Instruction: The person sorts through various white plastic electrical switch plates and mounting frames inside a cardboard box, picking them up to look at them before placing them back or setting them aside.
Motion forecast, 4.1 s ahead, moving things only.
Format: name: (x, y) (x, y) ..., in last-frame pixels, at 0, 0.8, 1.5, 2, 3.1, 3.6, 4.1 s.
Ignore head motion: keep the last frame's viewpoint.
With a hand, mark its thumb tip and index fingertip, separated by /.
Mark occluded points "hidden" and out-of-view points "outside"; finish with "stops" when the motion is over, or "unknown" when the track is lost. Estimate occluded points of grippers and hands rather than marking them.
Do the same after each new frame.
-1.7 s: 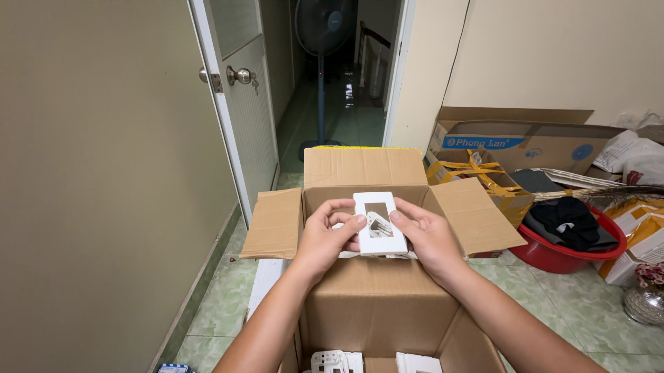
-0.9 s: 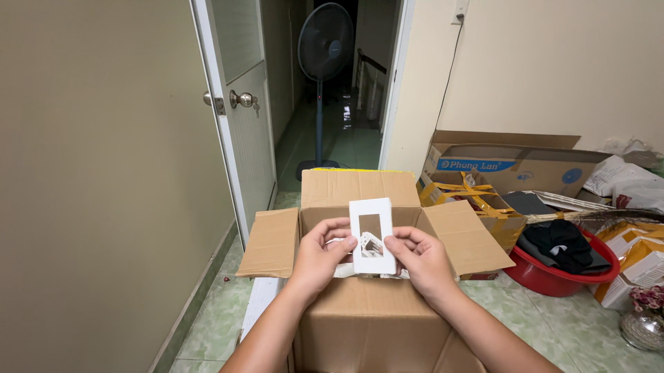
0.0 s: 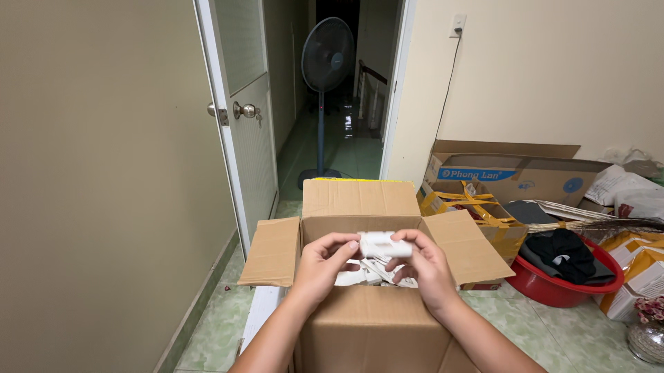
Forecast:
white single-window switch plate: (385, 246) (382, 252) (381, 257) (380, 258) hidden hidden hidden
white perforated mounting frame: outside outside outside outside outside (339, 325) (366, 235)
left hand: (355, 245)/(362, 239) (366, 254)/(363, 242) (363, 250)/(361, 245) (367, 257)/(365, 250) (335, 241)/(331, 237) (341, 230)/(343, 235) (354, 241)/(356, 233)
right hand: (402, 247)/(394, 242) (393, 250)/(389, 240) (391, 247)/(385, 240) (384, 258)/(394, 237) outside (356, 311)/(349, 322) (375, 241)/(375, 230)

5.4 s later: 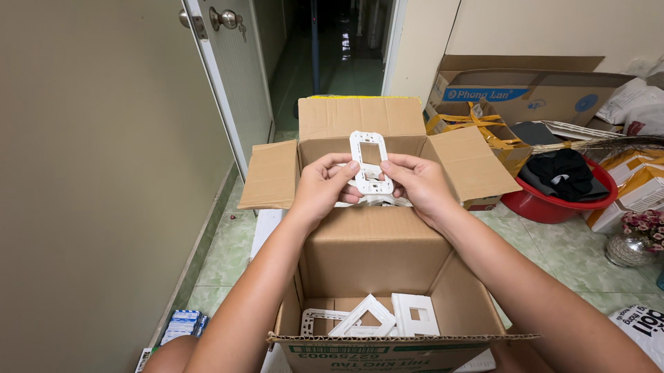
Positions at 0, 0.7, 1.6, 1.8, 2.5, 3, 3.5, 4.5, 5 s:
white perforated mounting frame: (370, 163) (371, 158) (373, 164) (374, 169) (374, 166) (372, 168) (370, 200) (358, 189) (358, 189)
left hand: (358, 163)/(357, 159) (357, 169)/(356, 155) (362, 168)/(353, 156) (361, 165)/(354, 159) (362, 166)/(352, 159) (359, 163)/(350, 159) (313, 147)/(313, 153) (328, 162)/(323, 159) (330, 165)/(327, 163)
right hand: (381, 163)/(381, 156) (381, 165)/(383, 156) (383, 168)/(386, 159) (385, 164)/(385, 156) (384, 163)/(388, 156) (385, 165)/(386, 154) (371, 188)/(365, 184) (394, 336)/(378, 325) (449, 328)/(395, 295)

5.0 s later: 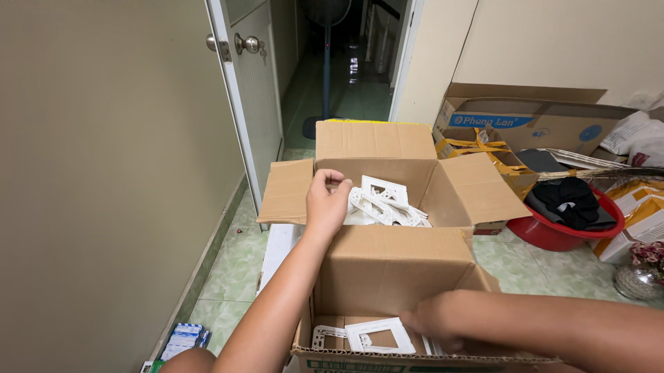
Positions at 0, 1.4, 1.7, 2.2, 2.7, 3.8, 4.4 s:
left hand: (346, 182)/(343, 180) (373, 186)/(372, 181) (376, 188)/(372, 182) (376, 187)/(372, 180) (378, 185)/(368, 171) (378, 188)/(377, 187) (376, 189)/(362, 164)
right hand: (460, 348)/(405, 313) (394, 189)/(391, 176) (397, 188)/(397, 173) (396, 186)/(397, 174) (398, 184)/(399, 178) stops

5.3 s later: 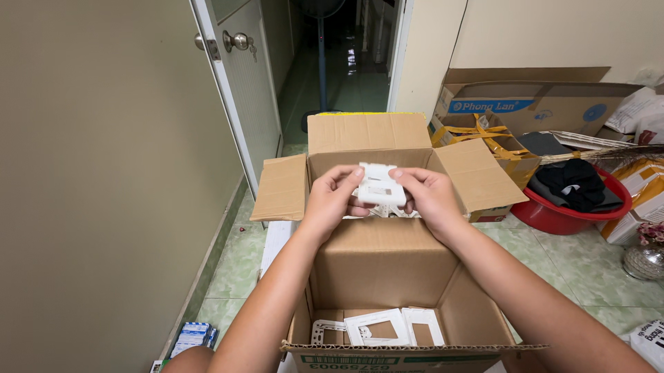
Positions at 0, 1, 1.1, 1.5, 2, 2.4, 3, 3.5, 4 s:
white two-window switch plate: (380, 185) (383, 176) (382, 177) (388, 182) (380, 174) (374, 185) (376, 200) (373, 187) (373, 187)
left hand: (362, 170)/(365, 171) (367, 178)/(366, 160) (367, 177)/(364, 159) (387, 196)/(377, 168) (364, 181)/(361, 167) (364, 185)/(364, 171) (323, 162)/(331, 169) (324, 162)/(326, 170) (329, 167)/(331, 173)
right hand: (396, 174)/(390, 171) (395, 176)/(397, 160) (394, 177)/(396, 160) (394, 181)/(394, 167) (397, 175)/(397, 161) (379, 196)/(387, 174) (388, 194)/(378, 190) (359, 217)/(348, 211) (396, 350)/(359, 332)

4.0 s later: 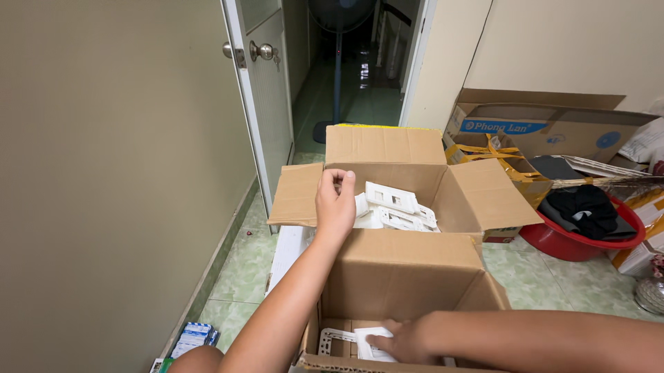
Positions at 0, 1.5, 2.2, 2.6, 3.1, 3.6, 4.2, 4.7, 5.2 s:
white single-window switch plate: (382, 344) (400, 188) (398, 188) (398, 188) (397, 194) (399, 190) stops
left hand: (348, 175)/(349, 181) (386, 190)/(383, 182) (385, 188)/(380, 178) (386, 188)/(381, 178) (382, 188)/(375, 181) (385, 190)/(378, 177) (392, 196)/(385, 176) (388, 198)/(388, 184) (382, 188)/(383, 183)
right hand: (405, 361)/(367, 341) (423, 203)/(416, 164) (412, 192)/(414, 179) (414, 193)/(415, 180) (413, 192)/(414, 179) (410, 197)/(418, 178) (417, 191)/(419, 179) (405, 201)/(410, 187) (417, 193)/(419, 184)

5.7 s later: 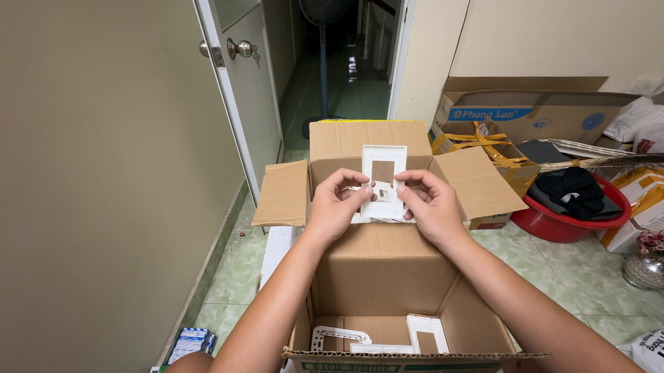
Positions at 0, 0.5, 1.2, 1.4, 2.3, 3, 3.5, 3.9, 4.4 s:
white single-window switch plate: (383, 182) (384, 186) (389, 188) (388, 188) (388, 183) (388, 185) (392, 184) (385, 231) (381, 194)
left hand: (372, 189)/(368, 180) (369, 185)/(367, 180) (387, 197)/(387, 184) (387, 197)/(387, 183) (374, 194)/(373, 186) (372, 189)/(370, 184) (361, 181)/(359, 178) (358, 183)/(357, 183) (333, 173)/(327, 173)
right hand: (399, 190)/(397, 178) (402, 186)/(398, 176) (400, 193)/(396, 182) (400, 193)/(396, 183) (405, 188)/(402, 185) (403, 187)/(406, 174) (405, 184)/(406, 175) (391, 218)/(380, 220) (401, 188)/(396, 177)

